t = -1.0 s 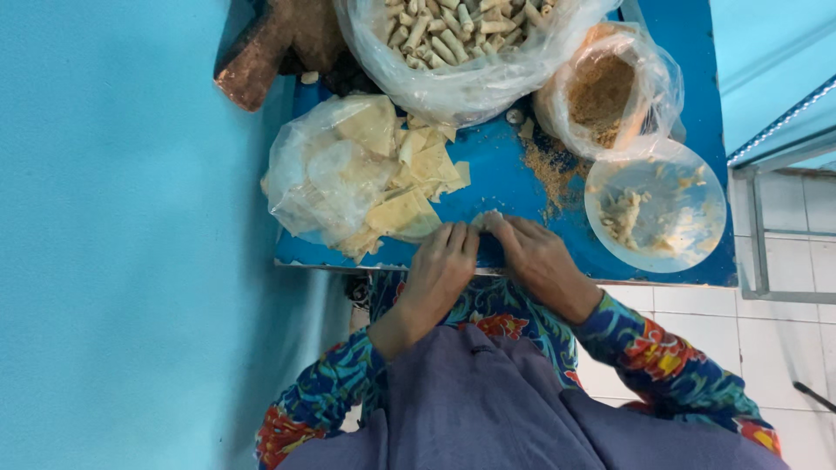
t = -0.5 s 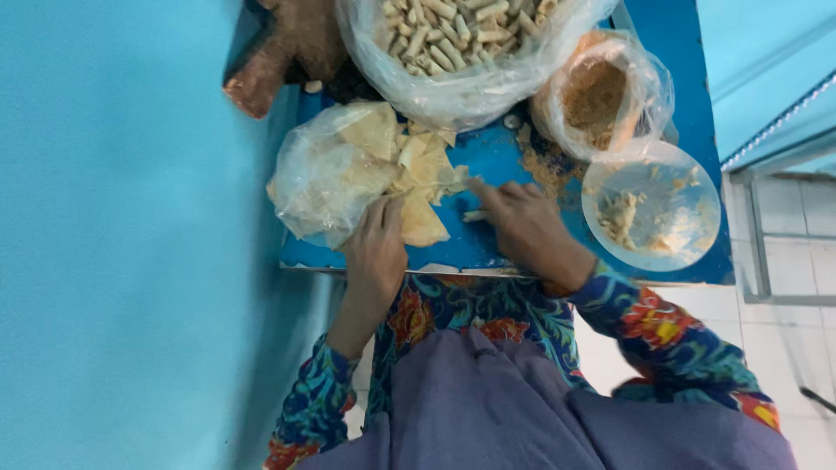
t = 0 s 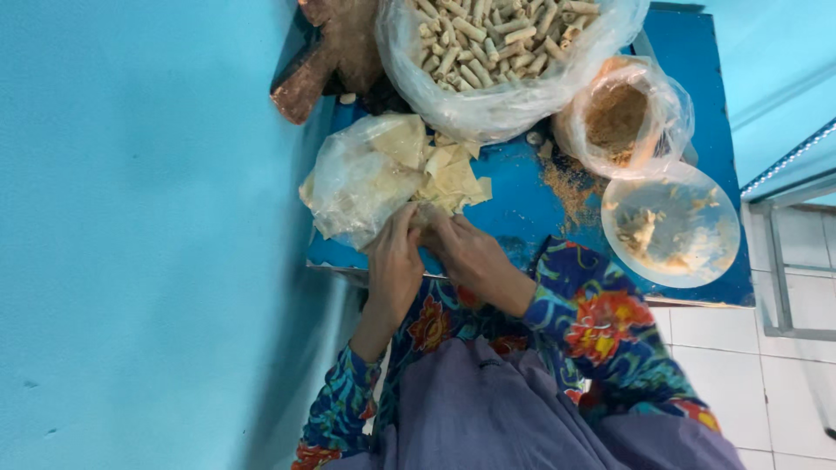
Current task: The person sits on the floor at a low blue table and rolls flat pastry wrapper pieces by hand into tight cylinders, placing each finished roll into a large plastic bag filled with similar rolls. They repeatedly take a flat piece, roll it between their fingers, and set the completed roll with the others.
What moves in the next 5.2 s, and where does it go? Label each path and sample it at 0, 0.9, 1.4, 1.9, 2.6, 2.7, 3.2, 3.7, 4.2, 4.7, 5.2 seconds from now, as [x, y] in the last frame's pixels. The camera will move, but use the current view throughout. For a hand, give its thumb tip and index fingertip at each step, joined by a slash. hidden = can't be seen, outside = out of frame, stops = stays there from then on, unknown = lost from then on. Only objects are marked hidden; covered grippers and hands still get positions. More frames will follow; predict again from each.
triangular pale yellow pastry wrapper: [425, 219] [511, 256] [504, 262] [507, 261] [507, 261] [499, 268] [505, 266] [504, 265] [503, 265] [502, 261] [499, 256]
left hand: [416, 229]/[412, 205] [497, 284]/[491, 266] [486, 281]/[483, 267] [488, 281]/[484, 267] [487, 282]/[485, 272] [488, 282]/[486, 271] [479, 284]/[487, 272] [497, 296]/[500, 278] [492, 276]/[494, 270] [490, 278]/[495, 265] [493, 261]/[487, 255]
right hand: [433, 250]/[430, 221] [546, 246]/[524, 225] [533, 264]/[528, 242] [589, 122]/[606, 78] [515, 247]/[520, 223] [497, 267]/[500, 247] [531, 270]/[538, 244] [527, 271]/[532, 243] [525, 289]/[516, 252] [517, 283]/[513, 242] [507, 265]/[505, 232]

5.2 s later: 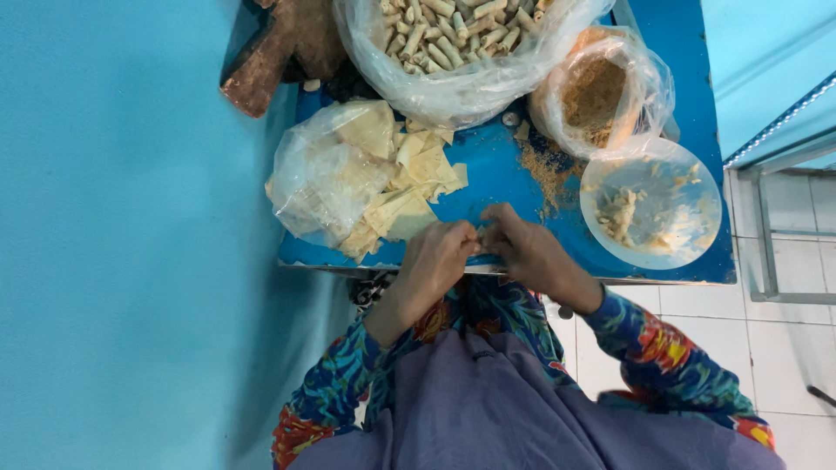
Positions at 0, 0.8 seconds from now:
left hand: [475, 246]/[469, 240] [475, 279]/[469, 259]
right hand: [489, 249]/[485, 217] [502, 267]/[490, 236]

